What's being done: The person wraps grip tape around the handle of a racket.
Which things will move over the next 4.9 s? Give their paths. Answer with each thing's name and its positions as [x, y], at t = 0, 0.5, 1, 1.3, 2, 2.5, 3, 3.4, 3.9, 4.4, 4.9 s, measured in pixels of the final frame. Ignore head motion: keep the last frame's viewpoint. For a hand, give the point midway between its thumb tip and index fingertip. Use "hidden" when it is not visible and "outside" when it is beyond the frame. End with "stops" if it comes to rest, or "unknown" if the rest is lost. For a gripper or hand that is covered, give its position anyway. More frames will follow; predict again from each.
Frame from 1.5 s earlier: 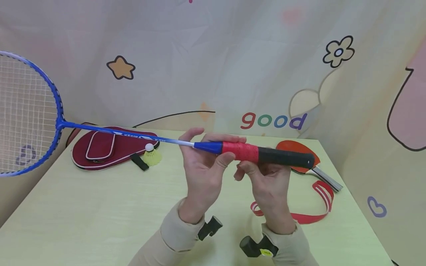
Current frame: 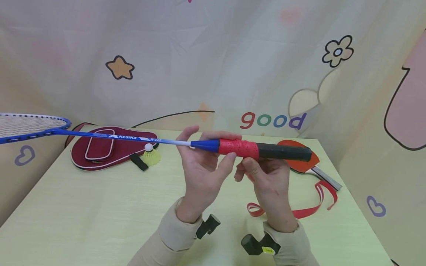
left hand: [219, 139] [219, 140] [215, 139] [214, 138] [211, 136] [214, 135] [215, 137] [212, 137] [214, 137] [215, 137] [218, 140]

